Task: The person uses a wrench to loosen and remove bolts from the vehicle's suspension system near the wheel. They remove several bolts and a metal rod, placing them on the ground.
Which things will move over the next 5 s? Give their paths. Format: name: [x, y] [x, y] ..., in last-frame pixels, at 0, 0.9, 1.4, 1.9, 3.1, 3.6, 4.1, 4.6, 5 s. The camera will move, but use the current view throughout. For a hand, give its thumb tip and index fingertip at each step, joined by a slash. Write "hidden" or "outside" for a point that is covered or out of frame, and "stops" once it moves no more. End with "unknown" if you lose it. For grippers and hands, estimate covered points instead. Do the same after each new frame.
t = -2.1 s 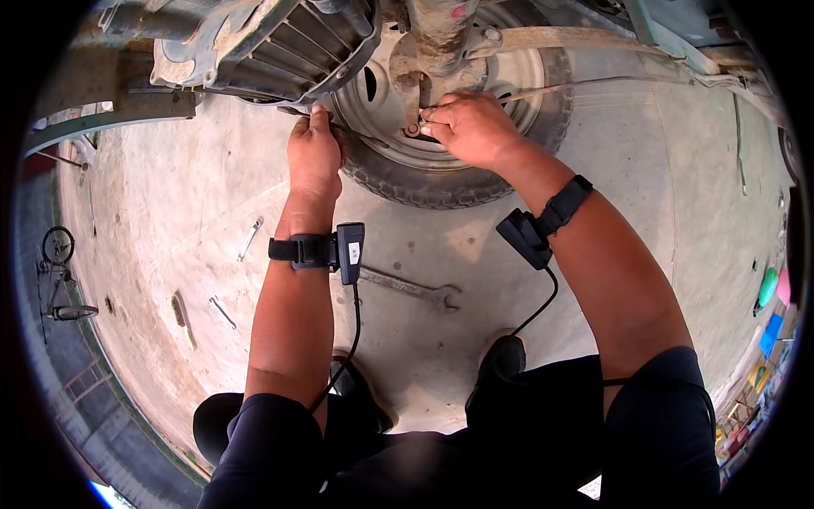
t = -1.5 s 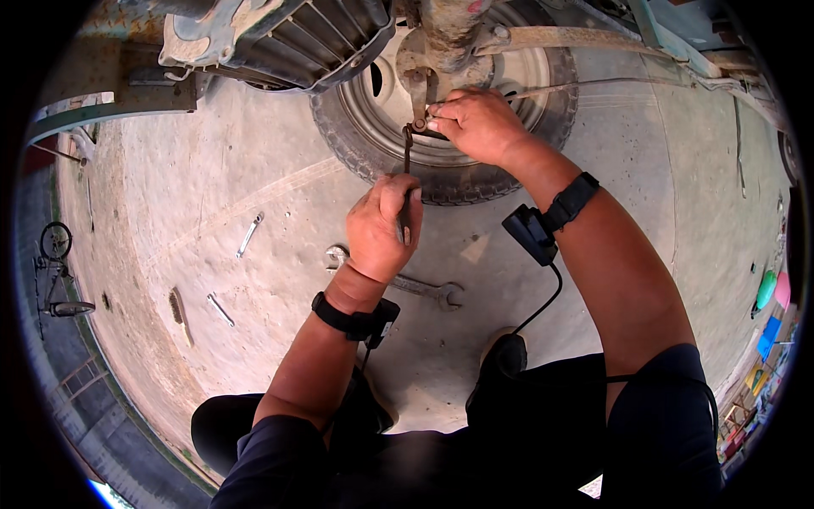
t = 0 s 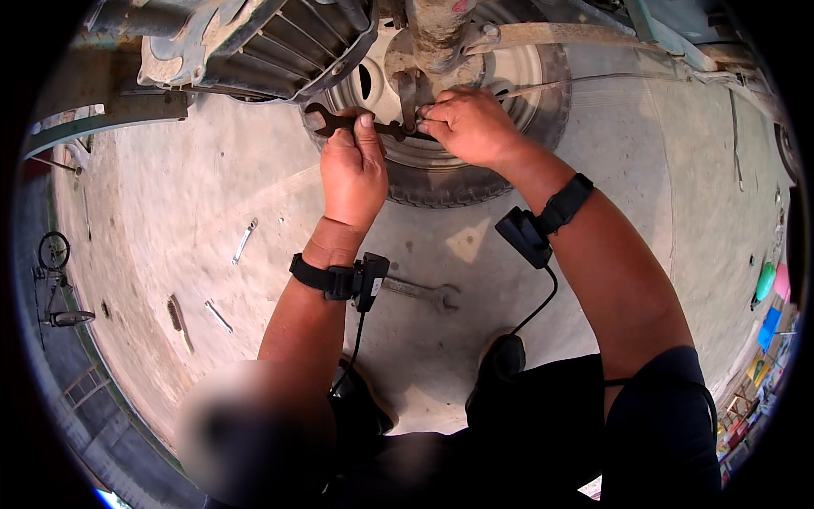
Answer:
dark double open-ended wrench: [355, 125] [340, 150] [389, 180] [391, 174] [352, 115] [337, 163] [326, 170] [333, 169] [335, 176]
left hand: [368, 117]/[373, 134] [353, 144]/[356, 142] [399, 176]/[392, 166] [403, 170]/[397, 158] [338, 86]/[352, 100] [342, 154]/[357, 166] [332, 164]/[346, 170] [340, 161]/[353, 169] [341, 167]/[352, 174]
right hand: [428, 125]/[426, 115] [428, 125]/[426, 115] [430, 124]/[427, 118] [429, 124]/[426, 116] [428, 123]/[424, 113] [411, 121]/[431, 119] [423, 120]/[426, 114] [435, 121]/[431, 108] [426, 130]/[426, 108]

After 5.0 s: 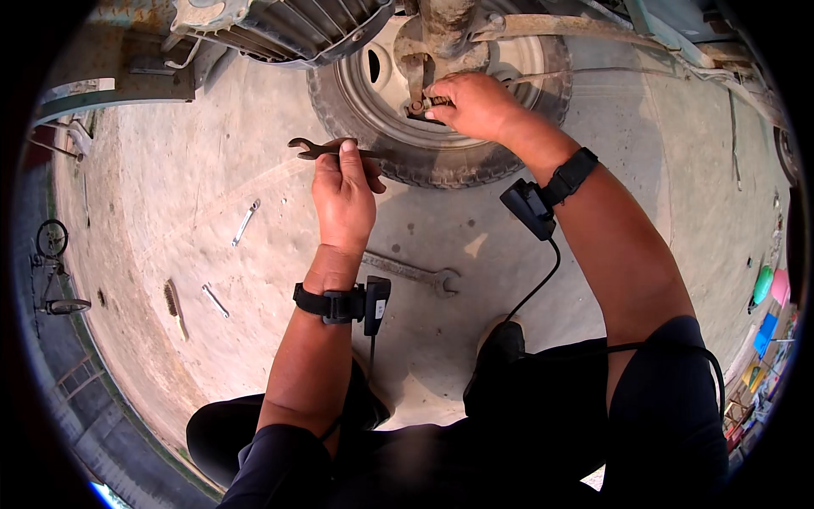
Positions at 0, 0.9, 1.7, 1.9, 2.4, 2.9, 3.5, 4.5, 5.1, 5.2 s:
dark double open-ended wrench: [341, 151] [330, 170] [329, 178] [328, 180] [321, 183] [322, 206] [369, 266] [431, 239] stops
left hand: [348, 143]/[358, 151] [331, 161]/[342, 168] unknown

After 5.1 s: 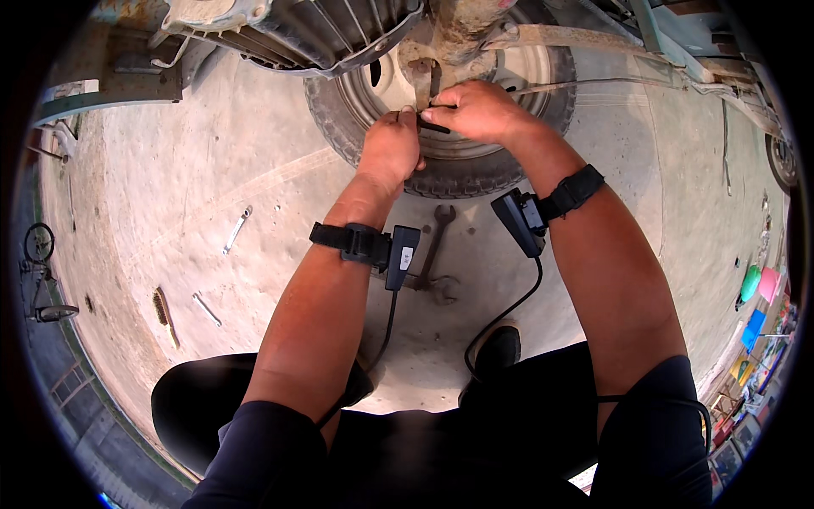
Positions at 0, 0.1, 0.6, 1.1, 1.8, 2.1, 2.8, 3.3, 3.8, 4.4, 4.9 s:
dark double open-ended wrench: [432, 247] [432, 247] [435, 233] [431, 255] [342, 135] [371, 141] [410, 173] [418, 175] [418, 169] [374, 110] [378, 88]
left hand: [409, 107]/[419, 130] [408, 107]/[418, 131] [448, 249]/[426, 238] [434, 250]/[426, 238] [355, 135]/[355, 131] [380, 141]/[367, 135] [414, 181]/[417, 169] [425, 194]/[428, 182] [420, 176]/[423, 167] [385, 96]/[388, 111] [369, 60]/[379, 78]

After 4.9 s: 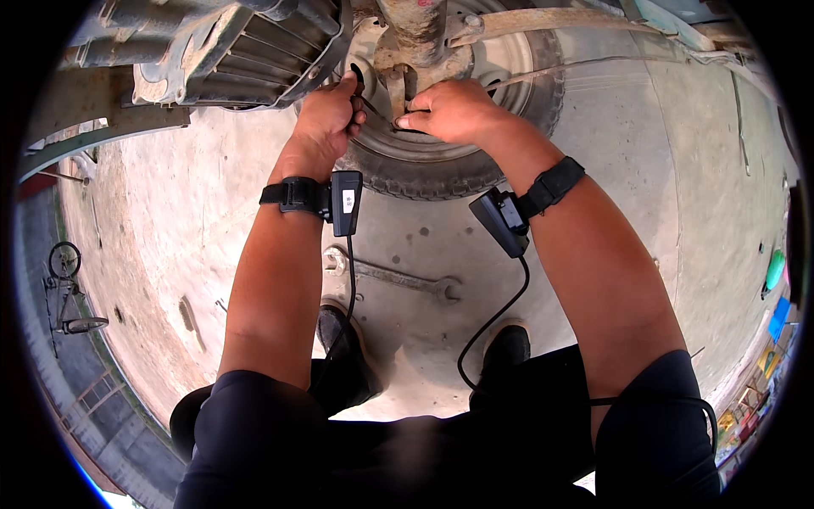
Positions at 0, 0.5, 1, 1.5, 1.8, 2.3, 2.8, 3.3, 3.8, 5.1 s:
dark double open-ended wrench: [361, 99] [346, 154] [390, 176] [387, 175] [389, 173] [394, 167] [350, 111] [362, 102] [311, 127] [374, 157]
left hand: [352, 73]/[364, 88] [358, 144]/[359, 143] [400, 173]/[394, 165] [399, 169]/[391, 161] [400, 167]/[393, 159] [402, 162]/[397, 155] [363, 107]/[366, 119] [353, 80]/[363, 96] [320, 116]/[328, 120] [385, 146]/[376, 138]

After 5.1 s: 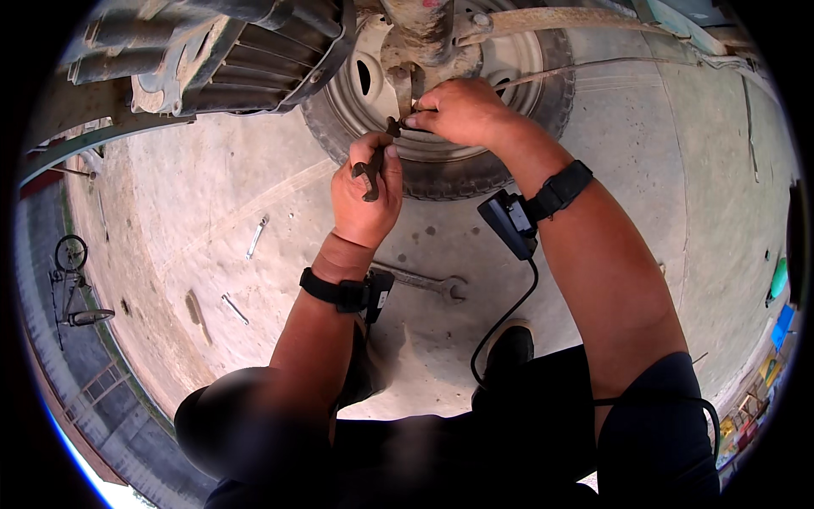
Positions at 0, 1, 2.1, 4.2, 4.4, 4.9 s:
dark double open-ended wrench: [378, 158] [362, 107] [375, 163] [373, 167] [376, 162] [350, 119]
left hand: [389, 146]/[380, 139] [352, 87]/[360, 99] [390, 155]/[381, 146] [383, 157]/[377, 150] [386, 152]/[379, 146] [369, 115]/[371, 120]

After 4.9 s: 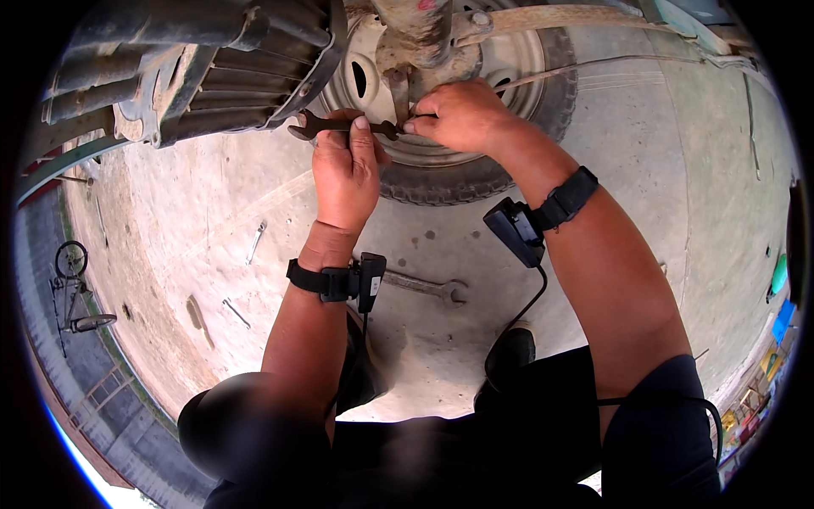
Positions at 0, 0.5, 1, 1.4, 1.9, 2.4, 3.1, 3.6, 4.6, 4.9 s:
dark double open-ended wrench: [345, 126] [362, 99] [329, 143] [369, 178] [370, 164] [353, 115] [332, 138] [370, 170] [366, 102] [357, 109]
left hand: [364, 121]/[366, 125] [363, 88]/[370, 98] [347, 134]/[350, 138] [381, 168]/[373, 158] [384, 155]/[375, 147] [354, 102]/[362, 115] [351, 126]/[353, 129] [382, 158]/[373, 151] [370, 89]/[369, 101] [354, 91]/[360, 103]

